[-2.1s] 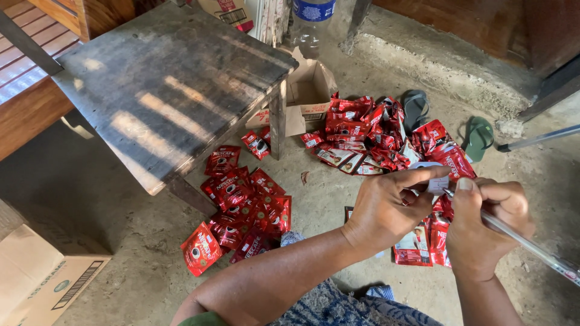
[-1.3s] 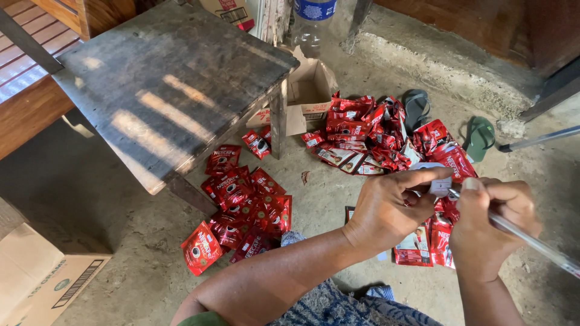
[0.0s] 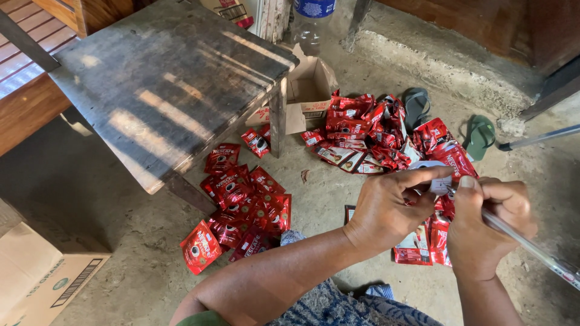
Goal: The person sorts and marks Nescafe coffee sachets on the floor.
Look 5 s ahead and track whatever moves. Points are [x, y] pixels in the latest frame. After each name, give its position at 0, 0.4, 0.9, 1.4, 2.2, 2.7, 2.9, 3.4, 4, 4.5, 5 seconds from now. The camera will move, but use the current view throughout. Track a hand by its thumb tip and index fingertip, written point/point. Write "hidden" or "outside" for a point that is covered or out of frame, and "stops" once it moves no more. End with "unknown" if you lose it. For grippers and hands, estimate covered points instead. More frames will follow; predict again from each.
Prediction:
clear ballpoint pen: [517, 237] [518, 236] [519, 238] [554, 233] [416, 233] [414, 228] [411, 230] [407, 230] [412, 229] [414, 233] [413, 234]
white label strip: [440, 184] [439, 183] [440, 184] [425, 173] [424, 174] [423, 174] [424, 174] [421, 176] [420, 178] [416, 178] [414, 180]
left hand: [430, 199]/[448, 170] [432, 199]/[447, 170] [433, 198]/[448, 171] [421, 189]/[435, 156] [420, 177]/[424, 134] [416, 177]/[430, 136] [414, 179]/[432, 143] [413, 175]/[432, 145] [413, 176]/[429, 144] [410, 178]/[426, 144] [400, 176]/[418, 149]
right hand: [469, 183]/[476, 197] [470, 186]/[474, 204] [473, 180]/[477, 197] [511, 182]/[502, 182] [427, 196]/[438, 183] [428, 199]/[430, 183] [428, 200]/[430, 188] [424, 201]/[426, 189] [420, 200]/[430, 187] [420, 202]/[428, 182] [416, 201]/[418, 189]

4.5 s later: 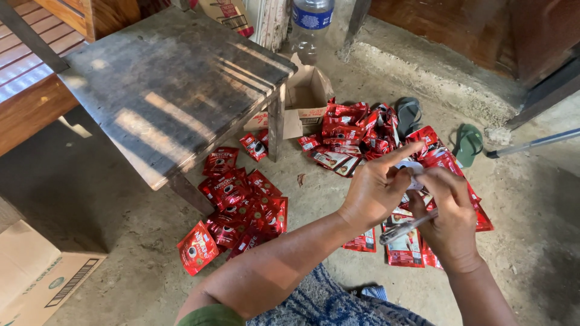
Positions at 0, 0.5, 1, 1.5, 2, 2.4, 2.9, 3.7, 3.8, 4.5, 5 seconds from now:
clear ballpoint pen: [411, 225] [409, 227] [403, 231] [409, 228] [419, 237] [420, 235] [407, 233] [467, 175] [448, 184] [378, 217] [369, 217]
white label strip: [412, 174] [410, 176] [407, 176] [409, 183] [410, 190] [409, 185] [406, 189] [393, 181] [388, 179] [358, 178] [354, 180]
red Nescafe sachet with white back panel: [362, 241] [362, 241] [362, 241] [362, 241] [362, 241] [362, 241] [362, 241] [362, 241] [362, 241] [362, 241] [383, 218]
left hand: [407, 174]/[421, 142] [397, 172]/[414, 147] [397, 177]/[413, 156] [403, 196]/[419, 173] [411, 183]/[420, 178] [411, 176]/[422, 166] [406, 174]/[422, 161] [392, 173]/[400, 165] [388, 180]/[394, 167] [355, 167]/[362, 165] [351, 169]/[359, 166]
right hand: [416, 198]/[423, 177] [412, 196]/[414, 184] [413, 198]/[412, 187] [414, 197]/[414, 186] [420, 197]/[420, 189] [418, 197]/[420, 180] [412, 199]/[413, 189] [433, 190]/[430, 189] [407, 207]/[404, 208] [374, 230]/[372, 231] [365, 228]/[372, 236]

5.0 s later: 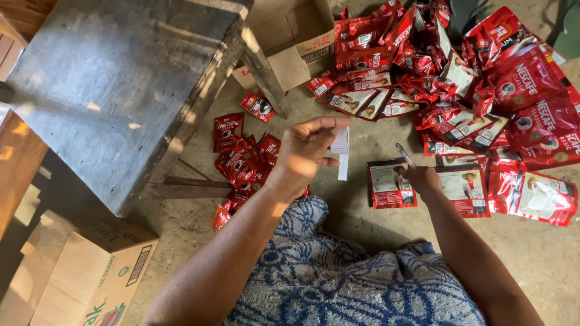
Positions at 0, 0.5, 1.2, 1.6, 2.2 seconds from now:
clear ballpoint pen: [406, 157] [390, 161] [327, 276] [510, 179] [381, 188]
white label strip: [341, 145] [342, 158] [365, 181] [347, 177] [335, 179]
red Nescafe sachet with white back panel: [391, 185] [408, 155] [392, 199] [384, 220] [384, 220]
left hand: [334, 130]/[347, 123] [350, 146]/[355, 144] [370, 162]/[379, 167] [368, 168]/[378, 161] [338, 160]/[345, 153]
right hand: [401, 171]/[410, 179] [402, 167]/[406, 160] [347, 238]/[341, 228] [470, 208]/[463, 201] [385, 199]/[387, 190]

